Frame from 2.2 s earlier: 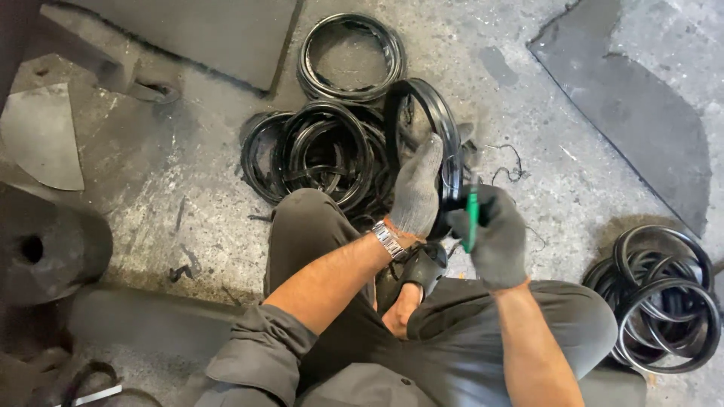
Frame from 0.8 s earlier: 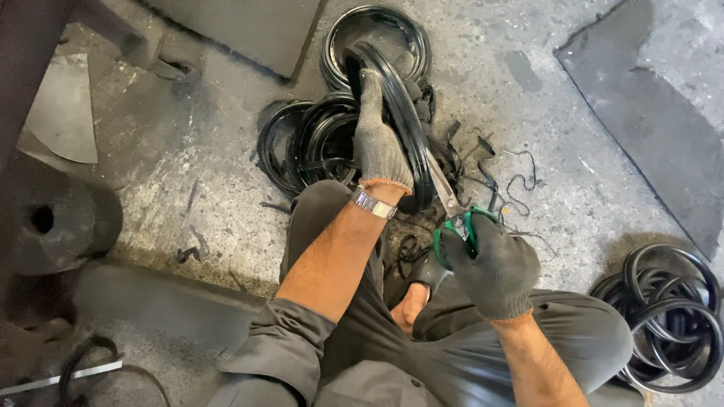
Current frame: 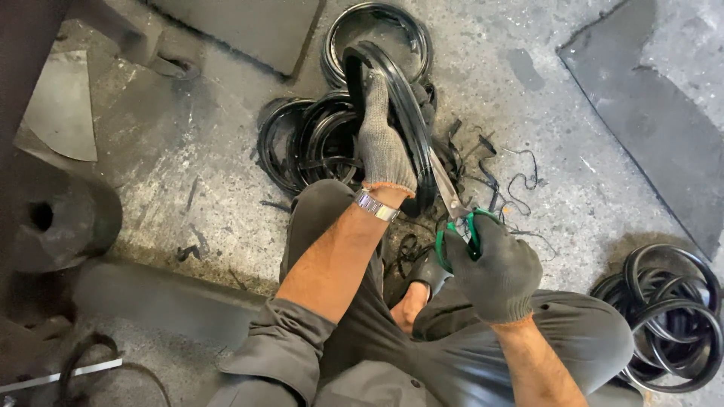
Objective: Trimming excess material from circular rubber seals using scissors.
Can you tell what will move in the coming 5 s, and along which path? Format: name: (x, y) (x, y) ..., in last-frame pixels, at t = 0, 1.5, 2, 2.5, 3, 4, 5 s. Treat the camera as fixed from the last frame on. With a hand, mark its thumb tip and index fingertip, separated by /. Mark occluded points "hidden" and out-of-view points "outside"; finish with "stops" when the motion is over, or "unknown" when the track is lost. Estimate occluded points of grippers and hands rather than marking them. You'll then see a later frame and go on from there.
black rubber ring seal: (398, 124) (458, 154) (433, 143) (395, 132) (390, 133) (411, 138) (382, 129)
green-handled scissors: (457, 210) (513, 192) (492, 206) (454, 218) (449, 217) (528, 188) (448, 218)
left hand: (375, 80)/(399, 78) (466, 143)/(485, 149) (417, 93)/(444, 99) (350, 69)/(386, 79) (345, 70)/(381, 76) (386, 86)/(415, 83) (322, 70)/(364, 71)
right hand: (446, 232)/(469, 231) (508, 198)/(524, 197) (489, 225)/(510, 214) (445, 243)/(469, 232) (439, 241)/(467, 236) (528, 207)/(520, 206) (434, 238)/(461, 240)

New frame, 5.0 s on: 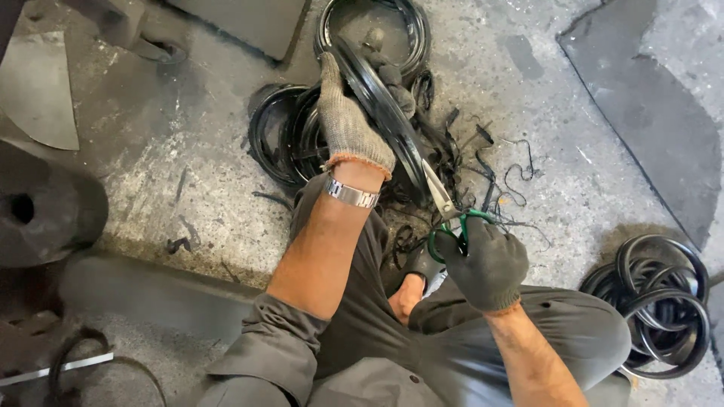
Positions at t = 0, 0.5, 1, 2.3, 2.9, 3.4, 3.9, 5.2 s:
black rubber ring seal: (385, 119) (393, 119) (410, 134) (428, 120) (422, 135) (400, 98) (391, 101) (459, 135)
green-handled scissors: (450, 210) (454, 208) (494, 191) (483, 185) (449, 198) (458, 202) (450, 197) (489, 177)
left hand: (323, 56)/(367, 56) (345, 55)/(390, 65) (360, 59)/(404, 67) (418, 93)/(454, 99) (393, 73)/(427, 77) (371, 65)/(402, 64) (371, 70)/(392, 67) (451, 121)/(476, 120)
right hand: (436, 231)/(463, 233) (436, 231)/(469, 234) (491, 208)/(489, 202) (464, 205)/(493, 191) (435, 225)/(451, 200) (449, 220)/(472, 213) (440, 219)/(465, 220) (466, 208)/(489, 194)

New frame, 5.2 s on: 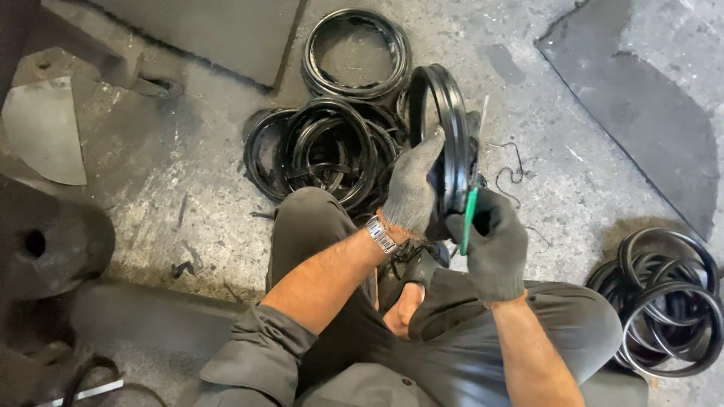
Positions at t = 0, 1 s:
black rubber ring seal: (441, 147) (376, 129)
green-handled scissors: (474, 185) (439, 213)
left hand: (431, 135)/(456, 131) (335, 73)/(370, 77)
right hand: (454, 216)/(476, 201) (432, 237)/(457, 218)

